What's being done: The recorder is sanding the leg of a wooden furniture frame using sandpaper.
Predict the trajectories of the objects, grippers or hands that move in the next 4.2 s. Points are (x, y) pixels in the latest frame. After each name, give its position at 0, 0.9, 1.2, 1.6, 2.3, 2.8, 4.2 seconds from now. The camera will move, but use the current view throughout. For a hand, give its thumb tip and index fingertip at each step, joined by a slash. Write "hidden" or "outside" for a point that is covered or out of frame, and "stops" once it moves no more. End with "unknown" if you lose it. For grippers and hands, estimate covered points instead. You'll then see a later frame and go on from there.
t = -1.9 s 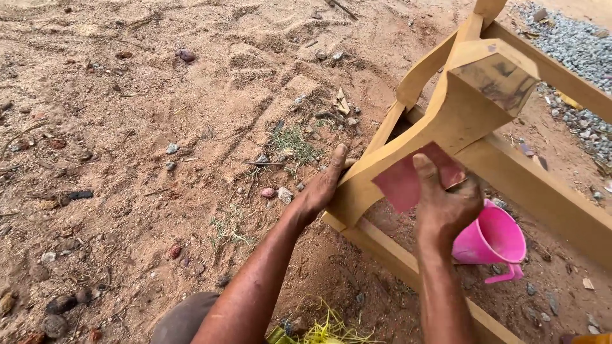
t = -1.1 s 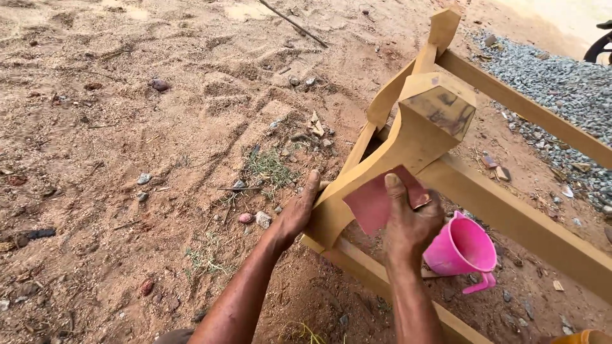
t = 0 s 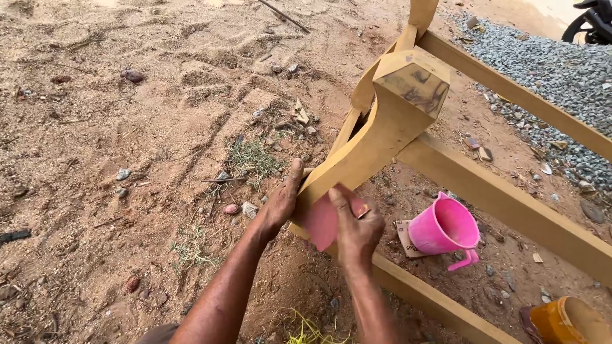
reddish sandpaper sheet: (329, 218) (359, 196) (327, 224) (311, 237) (367, 312) (370, 306) (379, 297)
left hand: (295, 168)/(314, 175) (297, 166)/(314, 173) (295, 164)/(314, 172) (293, 168)/(313, 172) (394, 244)/(374, 194) (380, 239)/(353, 201) outside/(397, 308)
right hand: (342, 196)/(347, 209) (370, 172)/(383, 185) (333, 202)/(339, 200) (320, 212)/(333, 205) (378, 294)/(379, 287) (380, 288)/(387, 296) (398, 289)/(387, 283)

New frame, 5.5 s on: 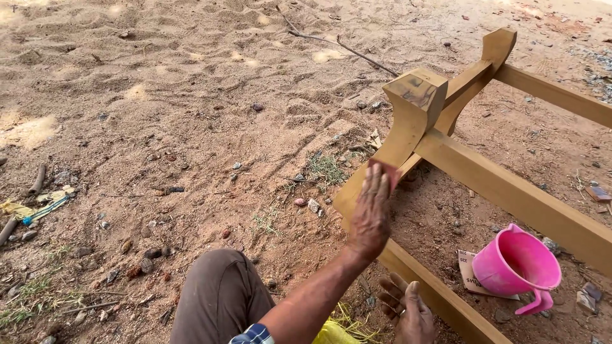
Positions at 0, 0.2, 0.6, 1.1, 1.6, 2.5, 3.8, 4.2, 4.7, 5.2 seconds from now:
reddish sandpaper sheet: (383, 178) (384, 164) (374, 160) (385, 166) (382, 161) (392, 158) (374, 188) (356, 204) (358, 205) (372, 198)
left hand: (366, 202)/(380, 173) (373, 190)/(379, 160) (368, 191)/(373, 158) (376, 199)/(381, 168) (370, 192)/(378, 159) (377, 196)/(388, 160) (360, 207)/(377, 185) (347, 228)/(359, 205) (347, 230)/(358, 203) (363, 225)/(373, 196)
right hand: (413, 282)/(392, 277) (420, 290)/(398, 287) (412, 291)/(393, 288) (415, 287)/(396, 283) (420, 287)/(399, 284) (420, 288)/(399, 284) (423, 285)/(403, 279) (423, 285)/(402, 278) (429, 286)/(406, 278) (436, 283)/(409, 274)

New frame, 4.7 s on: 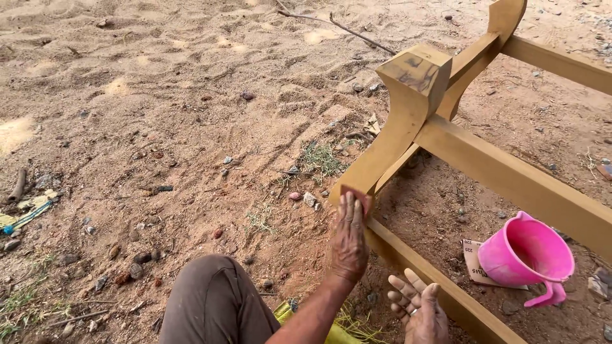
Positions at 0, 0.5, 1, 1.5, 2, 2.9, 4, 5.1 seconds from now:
reddish sandpaper sheet: (356, 201) (371, 193) (358, 189) (367, 179) (362, 180) (335, 201) (383, 171) (399, 155)
left hand: (345, 227)/(355, 199) (361, 222)/(371, 192) (350, 221)/(360, 189) (359, 214)/(366, 179) (354, 219)/(361, 183) (333, 232)/(336, 200) (372, 192)/(391, 172) (374, 172)/(404, 159)

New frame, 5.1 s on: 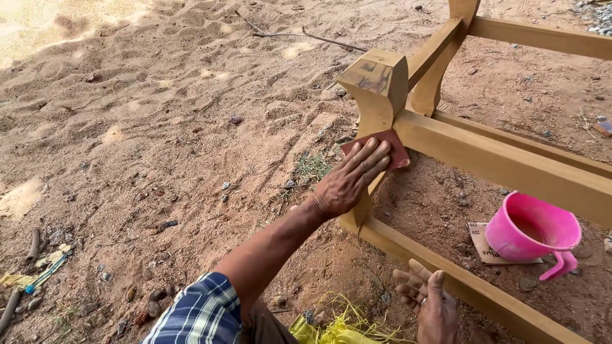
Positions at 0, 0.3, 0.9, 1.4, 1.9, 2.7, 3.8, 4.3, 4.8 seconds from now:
reddish sandpaper sheet: (377, 152) (352, 205) (341, 188) (345, 180) (342, 180) (339, 192) (327, 197) (325, 186) (337, 168)
left hand: (357, 172)/(381, 155) (334, 219)/(360, 207) (337, 213)/(358, 192) (349, 204)/(365, 182) (335, 197)/(359, 177) (332, 212)/(353, 192) (320, 211)/(338, 194) (322, 198)/(339, 180) (325, 182)/(351, 163)
right hand: (441, 273)/(413, 266) (412, 272)/(403, 265) (354, 174)/(378, 166) (359, 162)/(376, 148) (360, 165)/(384, 148) (353, 187)/(382, 167) (341, 193)/(368, 174) (338, 180)/(374, 162) (346, 162)/(391, 140)

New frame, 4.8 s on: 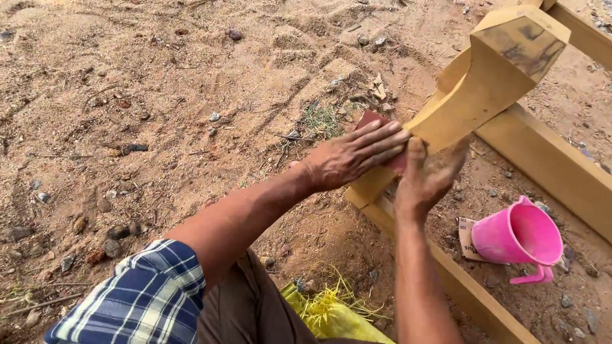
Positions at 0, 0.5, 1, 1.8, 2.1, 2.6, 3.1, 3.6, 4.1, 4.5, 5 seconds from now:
reddish sandpaper sheet: (382, 140) (342, 190) (435, 277) (430, 278) (404, 273) (396, 272) (385, 272) (389, 265) (403, 262) (424, 265) (438, 272)
left hand: (361, 152)/(404, 141) (319, 197)/(343, 184) (441, 321)/(449, 309) outside (496, 23)/outside (407, 116)/(352, 93) (336, 146)/(314, 131) (472, 141)/(443, 89) (410, 204)/(397, 165) (391, 224)/(355, 189) (392, 219)/(402, 169)
right hand: (414, 143)/(464, 128) (367, 219)/(392, 209) (428, 264)/(406, 253) (415, 278)/(411, 268) (411, 271)/(403, 264) (405, 266)/(405, 253) (388, 265)/(389, 252) (402, 265)/(398, 251) (420, 282)/(421, 254) (420, 276)/(421, 262) (448, 274)/(449, 260)

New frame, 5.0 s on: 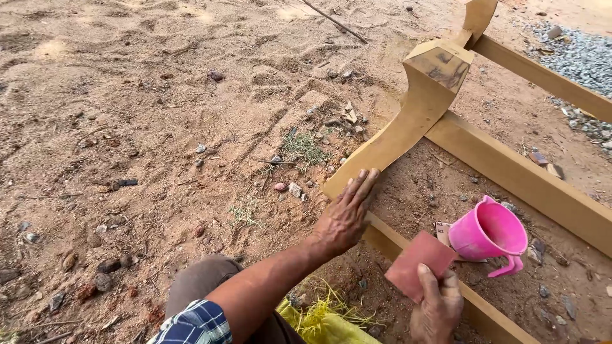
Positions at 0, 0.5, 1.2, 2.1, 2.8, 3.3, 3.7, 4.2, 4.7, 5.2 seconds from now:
reddish sandpaper sheet: (421, 266) (391, 145) (342, 189) (334, 187) (349, 175) (343, 170) (318, 200) (338, 193) (343, 190) (355, 181)
left hand: (374, 221)/(377, 176) (347, 230)/(342, 236) (317, 184)/(322, 182) (308, 156)/(305, 155) (302, 154)/(299, 152) (295, 151)/(291, 149) (297, 153)/(292, 151) (301, 152)/(297, 150) (309, 159)/(303, 156) (309, 158)/(303, 153)
right hand: (429, 266)/(429, 255) (392, 164)/(384, 144) (360, 209)/(338, 186) (362, 207)/(332, 186) (374, 187)/(350, 171) (372, 184)/(344, 164) (351, 212)/(320, 195) (367, 205)/(338, 190) (376, 202)/(348, 185) (378, 195)/(354, 178)

